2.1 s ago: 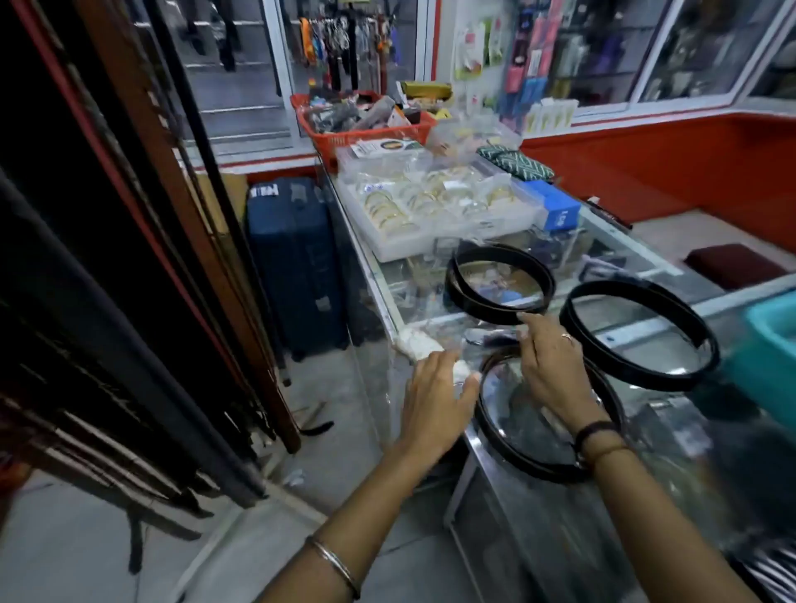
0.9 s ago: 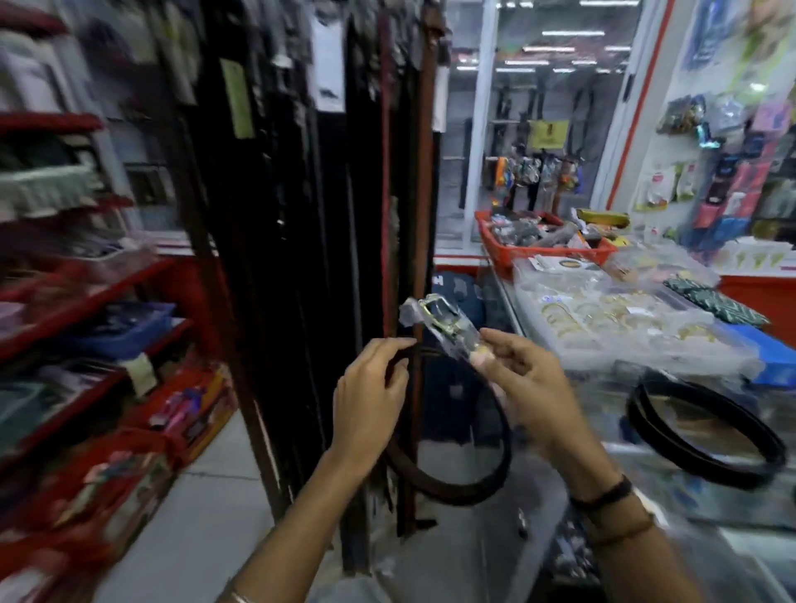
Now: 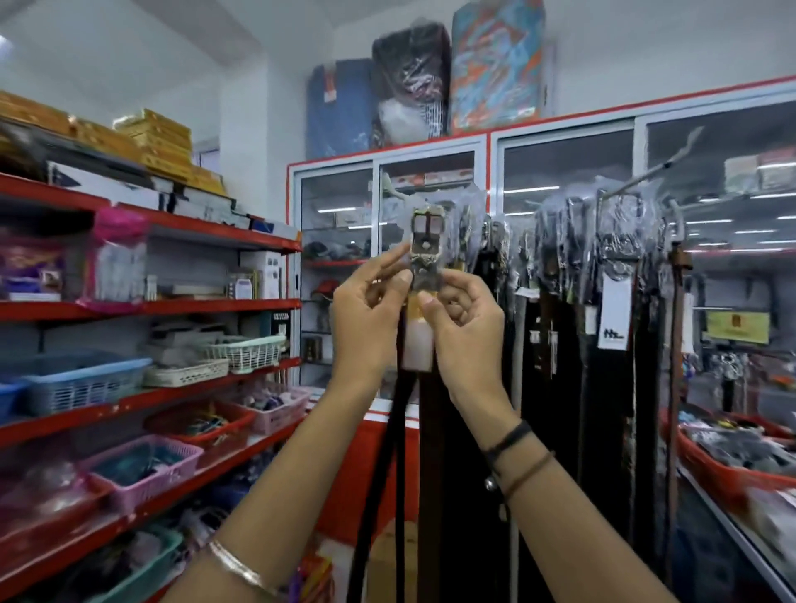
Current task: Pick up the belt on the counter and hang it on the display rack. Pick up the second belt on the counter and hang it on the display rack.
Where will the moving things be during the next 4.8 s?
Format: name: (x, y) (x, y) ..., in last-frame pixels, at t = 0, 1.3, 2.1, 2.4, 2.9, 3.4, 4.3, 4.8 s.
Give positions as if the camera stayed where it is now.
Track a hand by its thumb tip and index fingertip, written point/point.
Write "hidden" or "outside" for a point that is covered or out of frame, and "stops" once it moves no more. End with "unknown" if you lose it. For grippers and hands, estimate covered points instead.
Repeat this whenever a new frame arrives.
dark brown belt with yellow-white tag: (400, 398) (426, 455) hidden hidden hidden hidden (445, 367) (445, 367)
black belt with yellow buckle sticker: outside outside outside outside outside outside outside (699, 372)
left hand: (411, 272)/(410, 234) (448, 304)/(452, 284) outside outside outside outside (783, 378)/(755, 309) (690, 207)/(695, 144)
right hand: (418, 291)/(432, 269) (484, 305)/(481, 271) outside outside outside outside outside (705, 240)/(746, 189)

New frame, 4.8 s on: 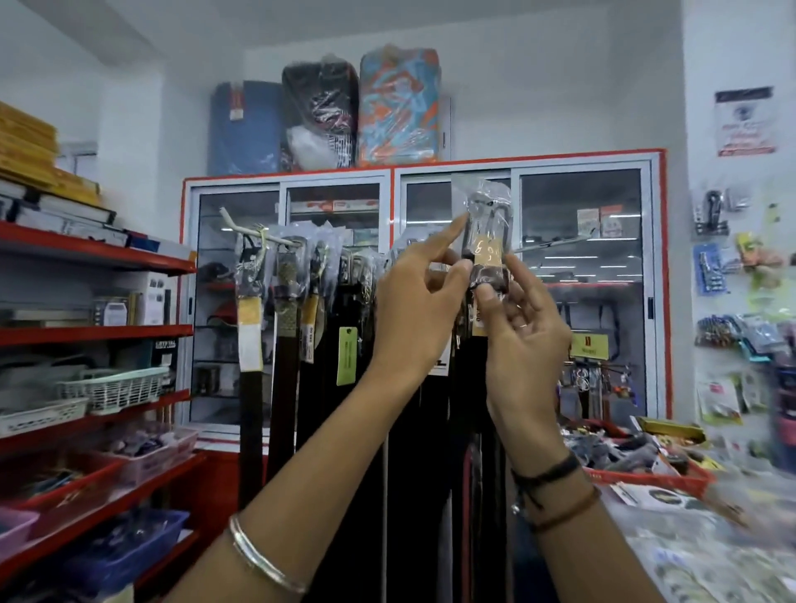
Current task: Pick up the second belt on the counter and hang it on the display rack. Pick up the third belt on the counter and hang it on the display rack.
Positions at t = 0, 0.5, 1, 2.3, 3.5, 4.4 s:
black belt with yellow buckle sticker: (476, 398) (464, 392) (451, 464) hidden (451, 469) hidden
black belt with white tag: hidden hidden hidden outside outside (510, 431)
left hand: (466, 258)/(467, 208) (443, 269)/(439, 230) (470, 337)/(464, 302) outside (602, 587)/(595, 568) (470, 226)/(477, 171)
right hand: (480, 285)/(506, 246) (456, 293)/(478, 262) (507, 349)/(511, 316) outside (740, 600)/(727, 528) (483, 252)/(507, 217)

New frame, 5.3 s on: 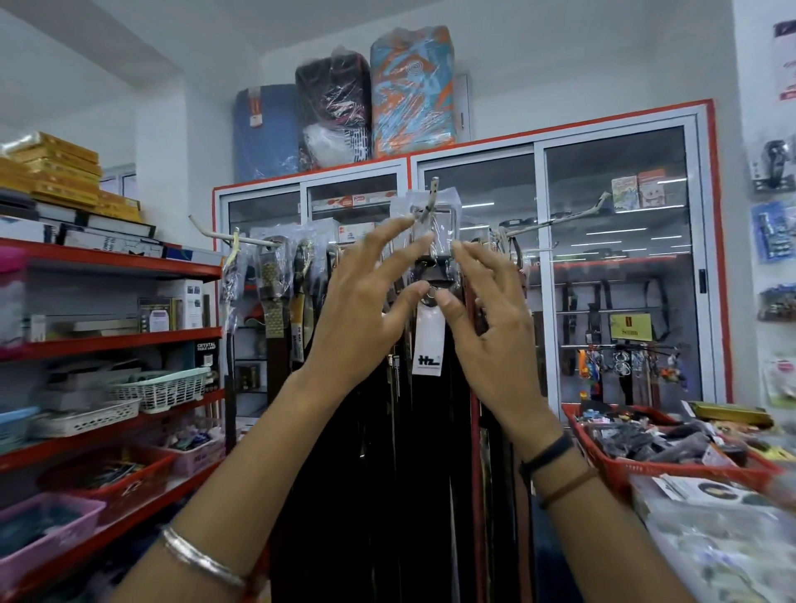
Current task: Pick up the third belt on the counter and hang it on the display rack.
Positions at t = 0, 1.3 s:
left hand: (427, 281)/(428, 230) (251, 307)/(252, 267)
right hand: (442, 288)/(454, 243) (269, 410)/(265, 365)

